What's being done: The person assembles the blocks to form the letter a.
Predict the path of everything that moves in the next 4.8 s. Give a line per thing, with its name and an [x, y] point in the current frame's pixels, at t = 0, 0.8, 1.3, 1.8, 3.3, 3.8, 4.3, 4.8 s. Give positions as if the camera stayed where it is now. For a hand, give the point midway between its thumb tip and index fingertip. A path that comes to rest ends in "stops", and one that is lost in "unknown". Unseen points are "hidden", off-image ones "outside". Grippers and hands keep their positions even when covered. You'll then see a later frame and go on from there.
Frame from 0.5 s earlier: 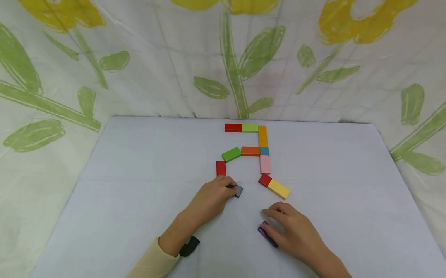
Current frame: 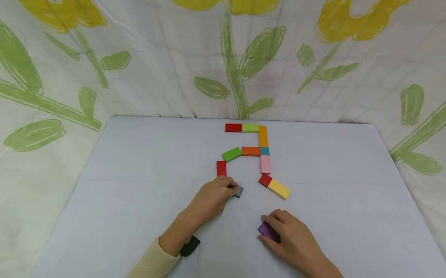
purple rectangular block: [270, 232] [268, 226] [266, 226] [264, 226] [262, 221] [262, 219] [260, 208] [258, 197]
right hand: [258, 230] [260, 229] [258, 231] [255, 232] [255, 225] [255, 223] [255, 211] [254, 199]

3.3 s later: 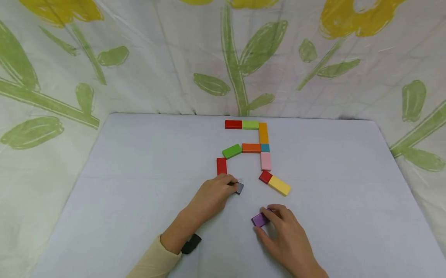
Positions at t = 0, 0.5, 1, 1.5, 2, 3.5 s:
purple rectangular block: [262, 219] [262, 216] [261, 205] [259, 194] [255, 190] [253, 188]
right hand: [255, 222] [256, 220] [256, 208] [255, 196] [251, 193] [248, 202]

